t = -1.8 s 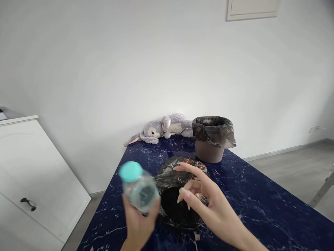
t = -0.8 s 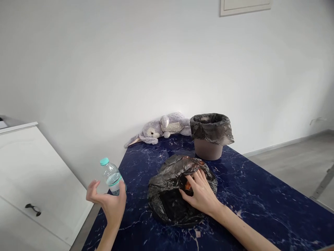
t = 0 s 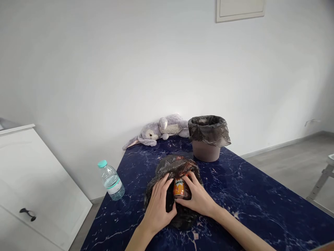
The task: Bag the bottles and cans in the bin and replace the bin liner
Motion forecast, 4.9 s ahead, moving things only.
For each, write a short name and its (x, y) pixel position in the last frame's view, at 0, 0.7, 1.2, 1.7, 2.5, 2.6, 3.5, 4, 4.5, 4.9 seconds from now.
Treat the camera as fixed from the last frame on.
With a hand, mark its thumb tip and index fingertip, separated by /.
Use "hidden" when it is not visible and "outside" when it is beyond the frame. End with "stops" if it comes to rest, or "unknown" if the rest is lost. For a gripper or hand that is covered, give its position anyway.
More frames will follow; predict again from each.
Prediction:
orange soda can: (180, 188) (141, 184) (102, 199) (101, 200) hidden hidden (108, 199) stops
left hand: (170, 202)/(173, 179) (152, 184)/(142, 177) (115, 191)/(98, 198) (114, 192)/(97, 199) unknown
right hand: (179, 199)/(178, 176) (185, 174)/(185, 185) (186, 178)/(188, 183) (193, 179)/(189, 179) (194, 177)/(194, 174) (194, 177)/(195, 175) (193, 179)/(194, 175) (188, 185)/(187, 179) (184, 186)/(185, 182) (187, 183)/(185, 179)

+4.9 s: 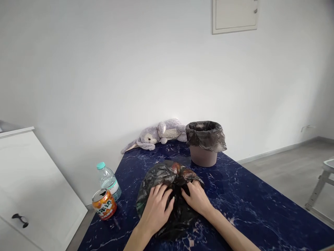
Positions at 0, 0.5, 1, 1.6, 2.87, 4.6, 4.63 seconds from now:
orange soda can: hidden (182, 180) (181, 181) hidden (157, 214) (95, 226) (95, 226)
left hand: (173, 199)/(176, 190) (159, 191)/(154, 175) (160, 193)/(155, 176) (162, 194)/(157, 178) (168, 222)/(159, 206) unknown
right hand: (184, 188)/(183, 184) (183, 183)/(187, 177) (184, 180)/(188, 176) (186, 177)/(189, 178) (184, 182)/(179, 186) (171, 190)/(163, 188) (170, 190)/(163, 187)

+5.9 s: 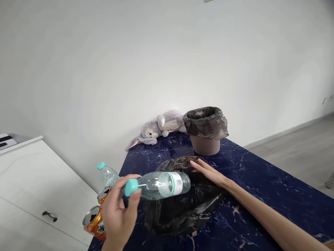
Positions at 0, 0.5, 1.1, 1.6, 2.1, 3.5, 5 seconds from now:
clear water bottle with teal cap: (159, 185) (125, 175) (121, 182) stops
black plastic trash bag: (182, 199) (187, 185) (188, 187) (189, 189) (191, 189) (190, 193) (192, 199)
left hand: (138, 186)/(136, 180) (117, 155)/(113, 159) (119, 162)/(113, 168) (116, 164)/(107, 158) (168, 185)/(164, 183) (174, 187)/(171, 177) (152, 226)/(154, 206)
right hand: (192, 162)/(187, 164) (196, 161)/(198, 164) (195, 162)/(196, 164) (195, 163)/(196, 164) (201, 160)/(199, 150) (200, 212)/(196, 202) (254, 236)/(248, 241)

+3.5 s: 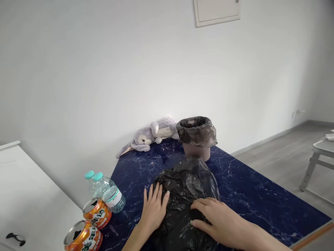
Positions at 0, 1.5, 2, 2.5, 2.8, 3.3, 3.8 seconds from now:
black plastic trash bag: (184, 202) (185, 207) (207, 208) (204, 209) (190, 211) (199, 207) (190, 207)
left hand: (168, 196)/(165, 186) (144, 240)/(147, 218) (159, 231)/(160, 238) (156, 223)/(156, 223) (152, 226)/(149, 209) (169, 229)/(170, 203) (168, 230)/(167, 204)
right hand: (194, 221)/(190, 211) (242, 240)/(237, 246) unknown

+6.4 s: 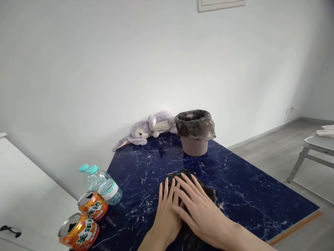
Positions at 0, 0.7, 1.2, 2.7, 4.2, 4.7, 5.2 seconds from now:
black plastic trash bag: (190, 208) (186, 199) (208, 184) (236, 177) (241, 176) stops
left hand: (184, 205)/(186, 184) (154, 192)/(155, 184) (153, 194)/(155, 185) (153, 194)/(155, 185) (153, 203)/(154, 187) (152, 239)/(151, 213) (151, 239)/(150, 215)
right hand: (177, 208)/(169, 186) (172, 210)/(168, 192) (196, 189)/(192, 175) (218, 177)/(211, 164) (163, 185)/(159, 177) (164, 198)/(160, 185) (175, 226)/(169, 204)

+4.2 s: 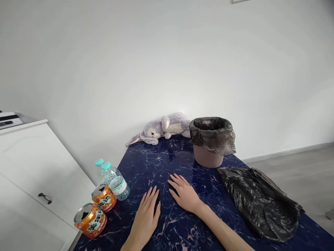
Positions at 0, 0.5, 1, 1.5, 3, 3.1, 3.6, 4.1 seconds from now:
small mauve bin with black liner: (210, 142) (210, 142) (210, 142) (210, 142) (209, 142) (209, 142) (190, 162) (176, 183)
left hand: (158, 206)/(161, 190) (154, 241)/(155, 217) (153, 242)/(154, 220) stops
right hand: (170, 189)/(167, 180) (170, 204)/(167, 189) (178, 237)/(174, 211) outside/(176, 223) (216, 137)/(221, 129) (216, 136)/(221, 130) (204, 156)/(207, 147) (211, 181)/(207, 155)

